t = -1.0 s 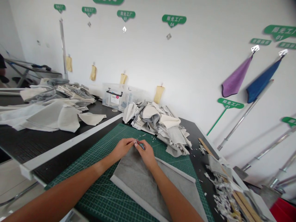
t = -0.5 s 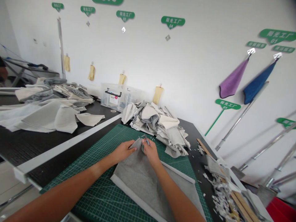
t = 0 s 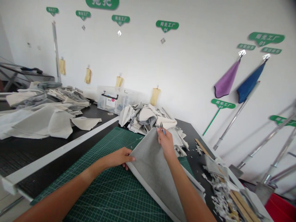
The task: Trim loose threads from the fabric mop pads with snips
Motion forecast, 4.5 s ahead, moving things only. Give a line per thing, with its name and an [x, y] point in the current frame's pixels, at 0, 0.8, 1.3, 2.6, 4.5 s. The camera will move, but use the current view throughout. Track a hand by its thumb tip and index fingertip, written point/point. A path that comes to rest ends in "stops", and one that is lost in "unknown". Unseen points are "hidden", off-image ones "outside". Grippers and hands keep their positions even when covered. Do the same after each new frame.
gray fabric mop pad: [155, 170] [158, 158] [169, 175] [148, 190] [149, 191]
blue thread snips: [163, 129] [289, 137] [228, 126] [166, 142] [149, 147]
left hand: [135, 159]/[135, 163] [134, 128]/[140, 122] [143, 128]/[145, 128] [128, 147]/[131, 145] [137, 143]/[136, 145]
right hand: [158, 128]/[159, 134] [254, 125]/[263, 139] [216, 125]/[217, 135] [166, 142]/[167, 145] [145, 145]/[145, 149]

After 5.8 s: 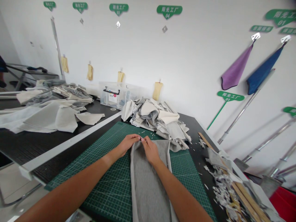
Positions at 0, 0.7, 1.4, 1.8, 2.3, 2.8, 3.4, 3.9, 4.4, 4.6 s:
gray fabric mop pad: [150, 182] [150, 182] [150, 182] [150, 182] [151, 179] [145, 138] [148, 162] [153, 179] [147, 175] [148, 176]
blue thread snips: [143, 140] [142, 141] [142, 140] [147, 140] [150, 137] [178, 117] [225, 133] [165, 136] [142, 145] [143, 145]
left hand: [141, 137]/[142, 139] [140, 138]/[141, 139] [141, 138]/[141, 140] [141, 137]/[142, 139] [139, 141]/[140, 139] [130, 135]/[135, 134] [128, 136]/[126, 138] [122, 145]/[126, 141] [124, 140]/[128, 139] [124, 140]/[127, 138]
right hand: [144, 139]/[143, 143] [143, 140]/[143, 143] [144, 140]/[143, 144] [142, 140]/[143, 142] [144, 136]/[145, 140] [171, 117]/[173, 120] [214, 139]/[220, 145] [163, 137]/[164, 140] [139, 146]/[140, 144] [141, 145]/[140, 145]

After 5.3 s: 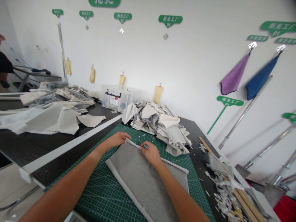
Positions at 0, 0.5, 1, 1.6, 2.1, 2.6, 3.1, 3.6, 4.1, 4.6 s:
gray fabric mop pad: [148, 179] [148, 179] [148, 179] [148, 179] [148, 180] [148, 179] [148, 179] [148, 179] [146, 179] [145, 174]
blue thread snips: [145, 147] [144, 144] [142, 144] [145, 143] [146, 142] [146, 142] [145, 142] [151, 145] [151, 145] hidden
left hand: [126, 143]/[131, 140] [134, 137]/[128, 142] [137, 143]/[138, 142] [138, 142]/[140, 141] [138, 140]/[139, 141] [139, 140]/[139, 142] [138, 139]/[139, 142] [135, 135]/[137, 135] [136, 138]/[137, 138] [140, 130]/[140, 130]
right hand: [142, 148]/[142, 147] [141, 144]/[141, 144] [139, 144]/[139, 149] [140, 142]/[140, 146] [140, 141]/[141, 145] [141, 141]/[141, 146] [140, 141]/[141, 146] [149, 145]/[149, 147] [150, 145]/[152, 145] [146, 140]/[145, 140]

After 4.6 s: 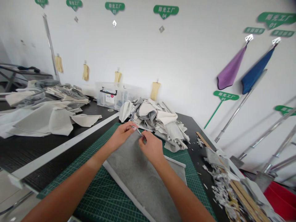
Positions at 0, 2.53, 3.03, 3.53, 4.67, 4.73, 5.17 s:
gray fabric mop pad: [143, 173] [168, 151] [169, 137] [169, 145] [166, 155] [165, 158] [167, 183]
left hand: [137, 128]/[138, 129] [117, 92]/[117, 90] [117, 93]/[117, 90] [116, 94]/[116, 92] [133, 106]/[134, 106] [142, 113]/[143, 114] [171, 150]/[170, 153]

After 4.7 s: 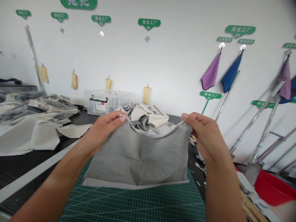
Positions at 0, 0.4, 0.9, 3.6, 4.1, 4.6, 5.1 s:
gray fabric mop pad: [141, 159] [146, 182] [96, 128] [41, 129] stops
cream fabric mop pad: [158, 121] [158, 121] [158, 121] [155, 115] [133, 174] [136, 178] [144, 172]
left hand: [125, 119]/[127, 120] [154, 151]/[154, 155] [78, 105]/[77, 103] unknown
right hand: [184, 116]/[185, 124] [151, 127]/[153, 134] [165, 126]/[164, 133] [164, 103]/[163, 106] [152, 116]/[152, 123] [153, 124]/[155, 131] [154, 120]/[158, 123]

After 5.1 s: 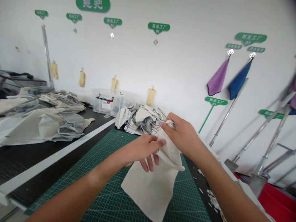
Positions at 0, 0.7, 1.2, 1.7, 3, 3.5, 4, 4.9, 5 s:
blue thread snips: [150, 151] [150, 151] [150, 151] [150, 151] [150, 151] [150, 151] [150, 151] [143, 141] [141, 135]
cream fabric mop pad: [155, 173] [154, 130] [178, 166] [166, 161] [174, 153] [132, 180] [126, 190] [124, 186] [124, 187]
left hand: [166, 143]/[164, 151] [142, 109]/[146, 112] [146, 116]/[150, 110] [138, 117]/[139, 117] [90, 56]/[101, 67] [126, 133]/[126, 136] [127, 144]/[125, 146] [130, 138]/[131, 141] [130, 139]/[131, 141]
right hand: [164, 123]/[168, 127] [177, 112]/[185, 117] [192, 118]/[191, 117] [197, 134]/[193, 127] [289, 135]/[271, 112] [163, 155]/[165, 156] [159, 159]/[154, 157] [146, 143]/[146, 142] [142, 139]/[142, 138]

